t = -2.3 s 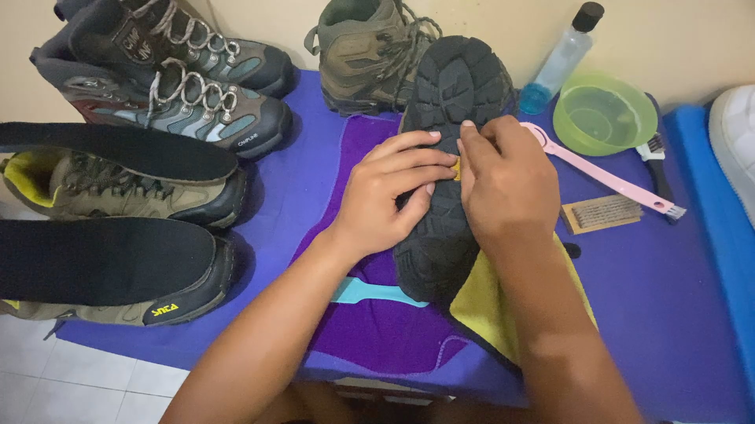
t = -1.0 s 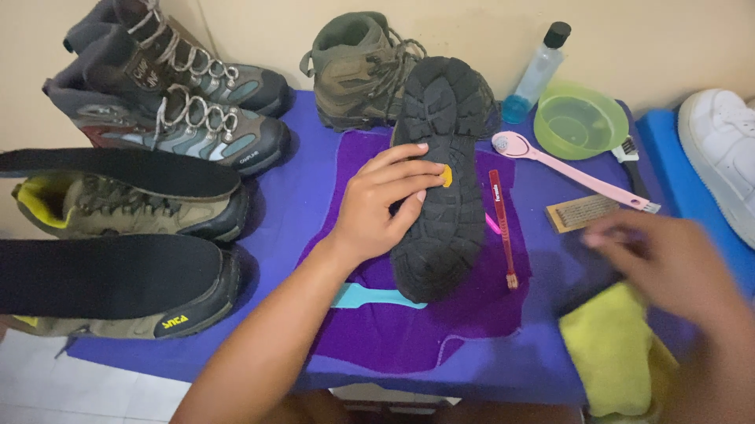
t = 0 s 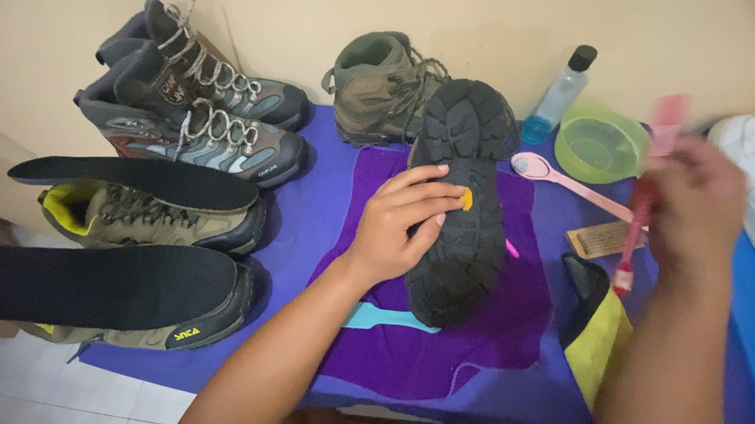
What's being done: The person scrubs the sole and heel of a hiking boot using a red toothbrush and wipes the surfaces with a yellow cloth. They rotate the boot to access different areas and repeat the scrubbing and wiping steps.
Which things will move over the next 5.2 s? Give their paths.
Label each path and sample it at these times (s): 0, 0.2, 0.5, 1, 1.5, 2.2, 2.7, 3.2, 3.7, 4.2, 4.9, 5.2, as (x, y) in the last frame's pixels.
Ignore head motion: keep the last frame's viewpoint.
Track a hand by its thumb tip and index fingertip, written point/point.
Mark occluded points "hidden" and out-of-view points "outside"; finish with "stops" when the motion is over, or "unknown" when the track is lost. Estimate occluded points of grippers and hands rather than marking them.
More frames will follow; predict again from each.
red toothbrush: (645, 198) (650, 165) (589, 169) (559, 162) (546, 162) (545, 160) (540, 159) (549, 161) (554, 162) (557, 166) (561, 169) (552, 169)
left hand: (442, 208)/(462, 204) (443, 206)/(457, 196) (441, 209)/(444, 179) stops
right hand: (642, 169)/(643, 161) (700, 151)/(699, 146) (619, 180)/(639, 165) (581, 184)/(605, 166) (573, 176)/(594, 159) (572, 172)/(592, 156) (568, 170)/(587, 157) (576, 174)/(593, 161) (581, 174)/(600, 160) (583, 176)/(602, 166) (584, 179)/(601, 172) (576, 176)/(593, 171)

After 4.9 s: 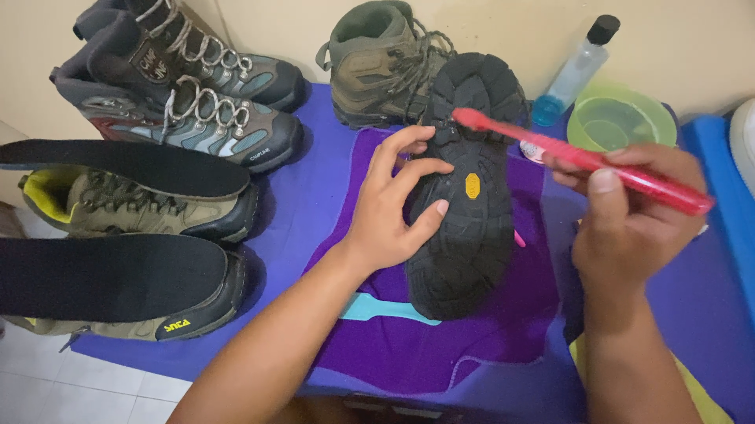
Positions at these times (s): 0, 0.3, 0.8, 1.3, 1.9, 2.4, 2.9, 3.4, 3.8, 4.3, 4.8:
red toothbrush: (584, 159) (572, 158) (583, 164) (569, 161) (563, 162) (589, 150) (565, 159) (580, 154) (567, 152) (567, 158) (584, 160)
right hand: (602, 168)/(621, 161) (592, 164)/(612, 160) (606, 172)/(621, 165) (590, 167)/(597, 160) (581, 171)/(590, 164) (624, 158)/(635, 149) (590, 167)/(594, 163) (615, 166)/(625, 153) (600, 168)/(611, 154) (595, 166)/(601, 156) (613, 163)/(622, 156)

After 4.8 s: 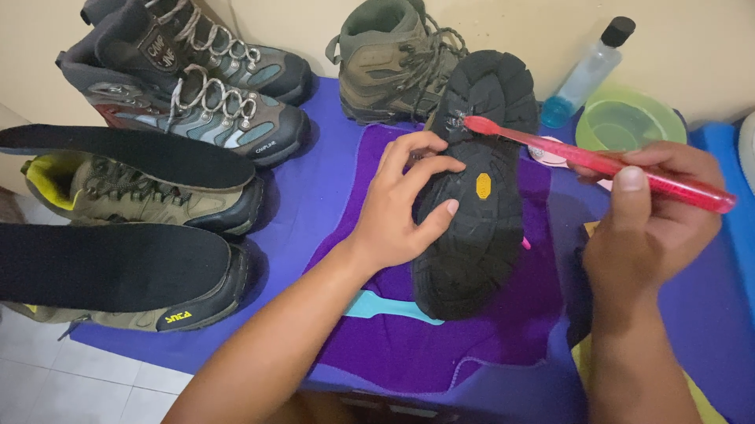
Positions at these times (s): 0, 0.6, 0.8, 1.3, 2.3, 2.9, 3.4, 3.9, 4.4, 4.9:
red toothbrush: (598, 163) (597, 162) (571, 156) (576, 148) (559, 148) (566, 152) (571, 149) (572, 147) (572, 152) (579, 155)
right hand: (628, 166)/(637, 160) (623, 167)/(633, 158) (606, 163)/(615, 152) (620, 156)/(623, 144) (597, 159)/(603, 149) (603, 163)/(610, 153) (609, 158)/(614, 148) (613, 158)/(616, 146) (610, 163)/(616, 152) (613, 164)/(621, 154)

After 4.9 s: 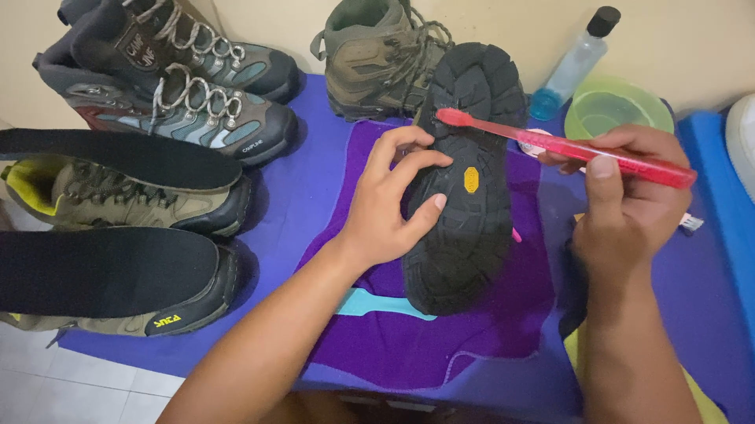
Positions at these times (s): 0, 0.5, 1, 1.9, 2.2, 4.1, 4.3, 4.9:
red toothbrush: (566, 146) (564, 145) (578, 129) (533, 250) (533, 250) (533, 250) hidden hidden
yellow cloth with gray backing: (573, 343) (573, 343) (573, 343) (573, 343) (573, 343) (676, 414) (514, 265) (488, 237)
right hand: (600, 154)/(607, 144) (601, 153)/(606, 143) (632, 126)/(616, 125) (569, 226)/(585, 228) (595, 277)/(620, 249) (735, 397)/(714, 394) (541, 198)/(548, 182) (473, 153)/(459, 137)

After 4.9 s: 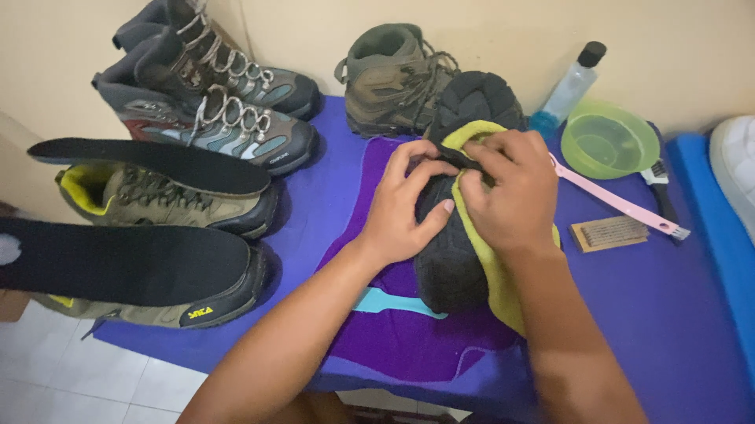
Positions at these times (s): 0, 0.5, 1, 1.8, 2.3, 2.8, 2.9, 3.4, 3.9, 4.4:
yellow cloth with gray backing: (493, 241) (492, 241) (492, 240) (517, 231) (524, 234) (521, 232) (520, 232) (536, 233) (535, 232) (541, 235)
left hand: (453, 203)/(455, 174) (452, 203)/(457, 172) (453, 203)/(458, 172) (457, 205)/(463, 173) (465, 208)/(471, 176) (460, 206)/(464, 176) (461, 205)/(463, 176) (456, 205)/(462, 173) (455, 201)/(459, 167) (460, 204)/(463, 173)
right hand: (479, 167)/(467, 153) (469, 158)/(468, 138) (478, 170)/(472, 156) (479, 148)/(472, 139) (481, 150)/(480, 131) (467, 155)/(466, 134) (467, 157)/(463, 134) (472, 154)/(464, 132) (468, 153)/(464, 136) (475, 142)/(469, 130)

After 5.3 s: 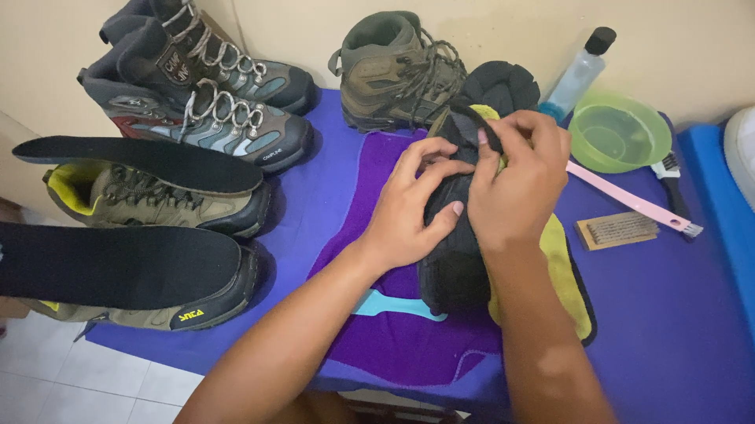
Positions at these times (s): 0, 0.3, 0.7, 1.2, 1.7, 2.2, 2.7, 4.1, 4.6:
right hand: (492, 135)/(490, 132) (533, 134)/(525, 130) (487, 139)/(489, 130) (532, 133)/(531, 122) (490, 145)/(482, 113) (520, 133)/(522, 109) (508, 141)/(503, 138) (505, 139)/(491, 121) (529, 126)/(526, 119)

